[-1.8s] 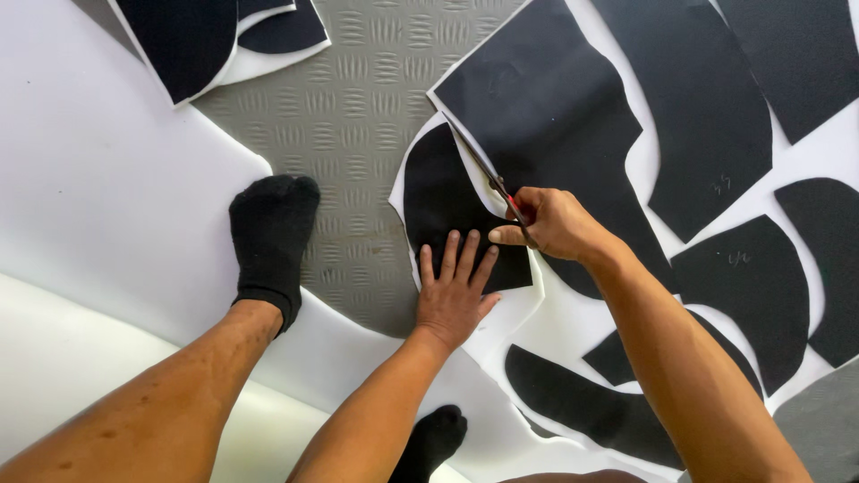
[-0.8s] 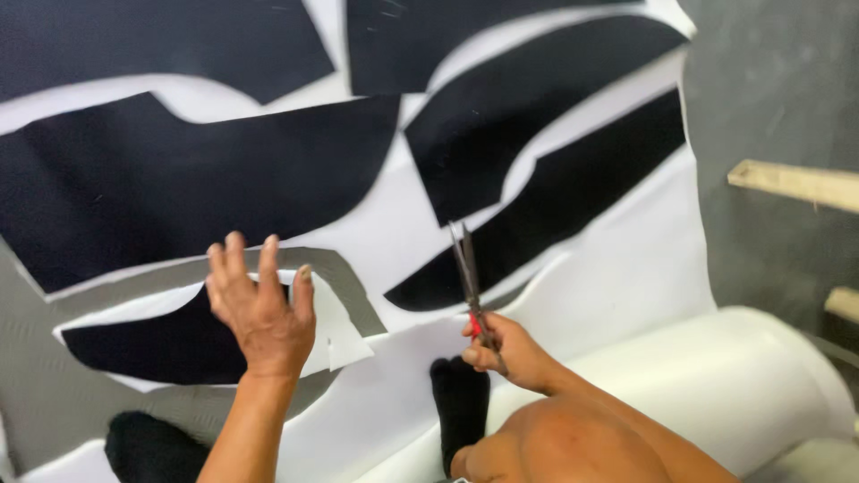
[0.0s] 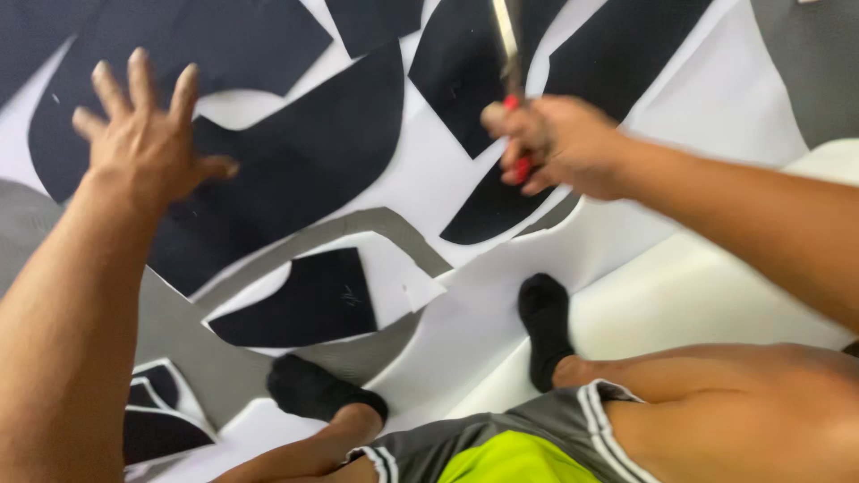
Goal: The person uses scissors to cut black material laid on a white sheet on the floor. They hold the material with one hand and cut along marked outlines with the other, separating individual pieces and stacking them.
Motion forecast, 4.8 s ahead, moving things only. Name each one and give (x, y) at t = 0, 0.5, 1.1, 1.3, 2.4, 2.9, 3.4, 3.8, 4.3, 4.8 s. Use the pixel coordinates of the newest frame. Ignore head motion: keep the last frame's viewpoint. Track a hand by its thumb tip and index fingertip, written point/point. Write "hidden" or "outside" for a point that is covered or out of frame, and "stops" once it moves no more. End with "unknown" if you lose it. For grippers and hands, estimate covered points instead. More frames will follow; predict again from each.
red-handled scissors: (513, 87) (365, 307) (384, 263) (396, 245) (457, 195) (481, 170) (508, 152) (523, 129) (530, 137) (517, 165)
left hand: (236, 173)/(198, 74) (197, 231)/(148, 140) (189, 229)/(133, 130) (186, 228)/(132, 130) (185, 229)/(132, 131) (188, 227)/(135, 130) (189, 225)/(135, 130) (248, 166)/(219, 77) (396, 150)/(404, 90) (392, 153)/(401, 96)
right hand: (496, 126)/(501, 148) (324, 325)/(338, 328) (342, 269)/(357, 280) (352, 253)/(360, 269) (411, 195)/(417, 216) (439, 170)/(444, 196) (471, 175)/(487, 191) (483, 159)/(505, 175) (495, 173)/(507, 180) (496, 210)/(510, 205)

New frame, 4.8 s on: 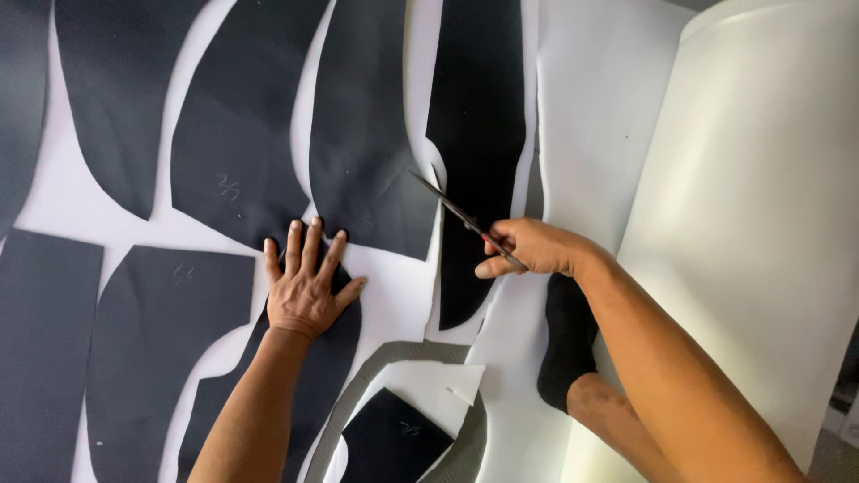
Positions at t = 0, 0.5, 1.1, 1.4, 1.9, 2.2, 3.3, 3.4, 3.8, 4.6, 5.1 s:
red-handled scissors: (470, 223) (466, 207) (449, 191) (477, 219) (477, 215) (462, 199) (418, 167) (418, 163) (414, 158) (412, 113) (424, 90)
right hand: (478, 274)/(491, 255) (465, 255)/(483, 244) (440, 239)/(465, 230) (480, 264)/(486, 259) (488, 264)/(491, 247) (458, 247)/(471, 235) (388, 167)/(409, 211) (392, 152)/(407, 202) (371, 175)/(396, 204) (372, 122)/(394, 157) (386, 106)/(406, 139)

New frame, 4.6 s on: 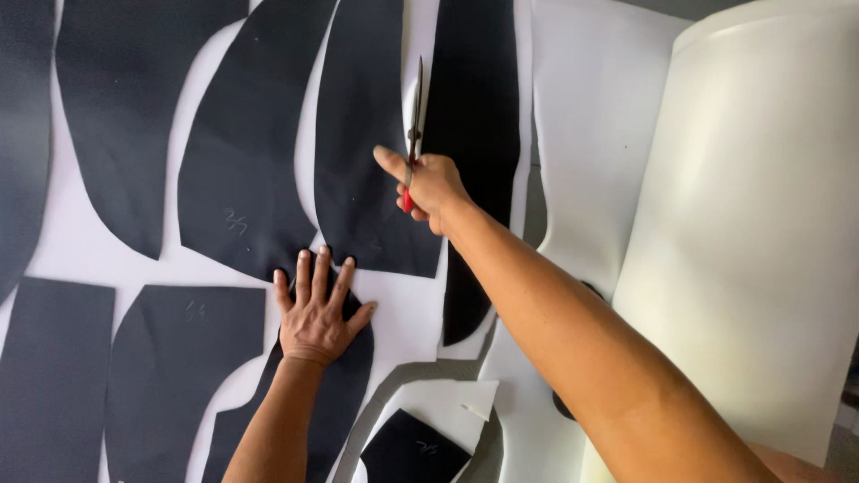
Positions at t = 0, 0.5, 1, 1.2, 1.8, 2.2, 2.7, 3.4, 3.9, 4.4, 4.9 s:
red-handled scissors: (413, 137) (424, 113) (427, 72) (431, 65) outside (464, 254) (424, 372) (427, 400) (421, 371) (410, 334) (394, 314)
left hand: (375, 306)/(351, 262) (374, 308)/(351, 266) (376, 307)/(354, 262) (377, 308)/(354, 263) (377, 310)/(354, 268) (382, 309)/(361, 265) (352, 307)/(319, 267) (318, 345)/(284, 316) (320, 342)/(289, 312) stops
right hand: (375, 149)/(398, 180) (388, 132)/(409, 161) (392, 83)/(418, 123) (399, 75)/(419, 113) (430, 17)/(446, 51) (464, 313)/(468, 291) (414, 431)/(432, 411) (410, 452)/(430, 433) (406, 422)/(428, 406) (401, 389)/(425, 371) (389, 366)/(413, 347)

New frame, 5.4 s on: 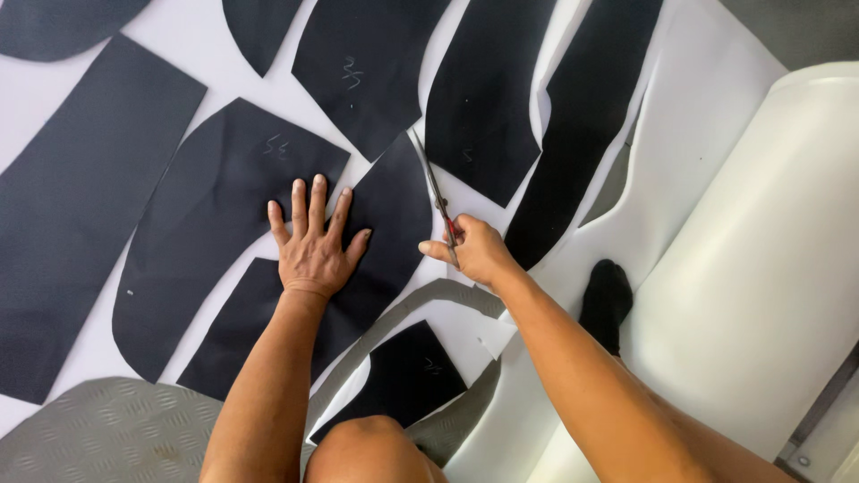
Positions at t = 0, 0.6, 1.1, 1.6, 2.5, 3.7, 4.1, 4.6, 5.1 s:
red-handled scissors: (440, 204) (422, 197) (425, 165) (424, 136) (407, 97) (444, 2) outside outside outside
left hand: (369, 233)/(348, 191) (362, 236)/(339, 195) (363, 235)/(340, 193) (360, 239)/(338, 198) (359, 245)/(339, 205) (357, 246)/(337, 205) (357, 244)/(337, 205) (357, 246)/(337, 207) (358, 247)/(335, 212)
right hand: (419, 249)/(447, 247) (376, 226)/(405, 241) (381, 196)/(411, 211) (377, 166)/(403, 184) (356, 121)/(370, 154) (394, 23)/(403, 69) outside/(416, 39) outside outside

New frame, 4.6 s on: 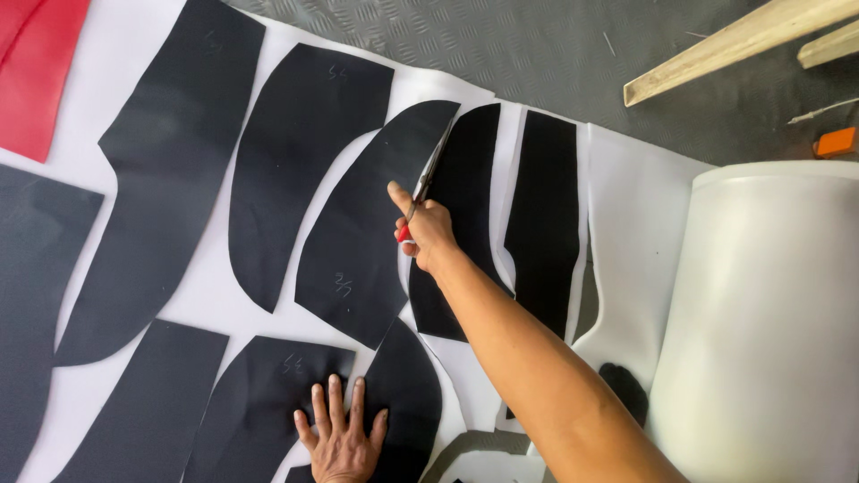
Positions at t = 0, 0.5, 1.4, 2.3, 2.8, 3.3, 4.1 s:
red-handled scissors: (423, 184) (434, 157) (583, 148) (661, 231) (647, 232) stops
long narrow black piece on white foam: (544, 235) (544, 235) (544, 235) (544, 235) (544, 235) (544, 235) (524, 261)
wide curved black piece on white foam: (463, 221) (463, 221) (463, 221) (463, 221) (449, 231) (443, 226) (533, 258)
left hand: (384, 413)/(359, 380) (385, 411)/(357, 383) (381, 406)/(355, 377) (482, 342)/(456, 360) (456, 305)/(420, 334) (456, 308)/(431, 325) (555, 347)/(497, 342)
right hand: (390, 182)/(401, 209) (407, 147)/(414, 178) (565, 187)/(594, 176) (625, 247)/(641, 243) (543, 137)/(557, 104) (477, 136)/(475, 94) (555, 158)/(558, 99)

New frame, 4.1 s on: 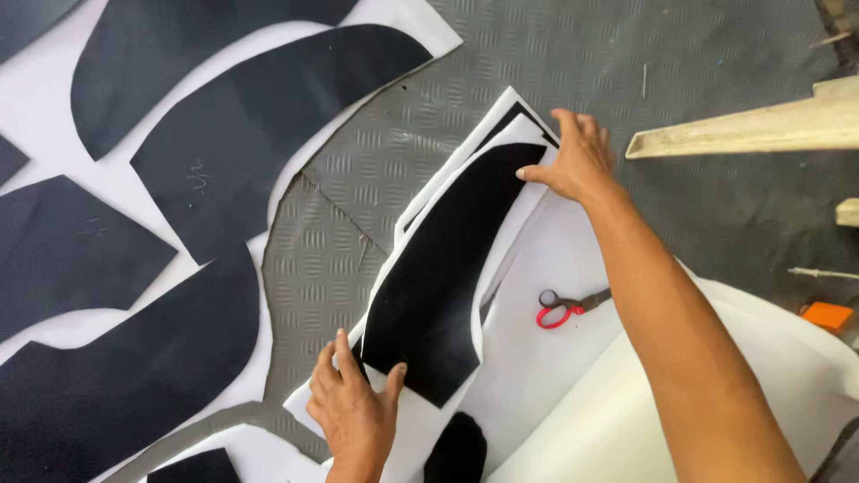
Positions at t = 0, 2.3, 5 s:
wide curved black piece on white foam: (443, 268) hidden outside
left hand: (404, 370)/(344, 333) (51, 471)/(5, 438) outside
right hand: (519, 176)/(555, 114) (772, 373)/(775, 379) unknown

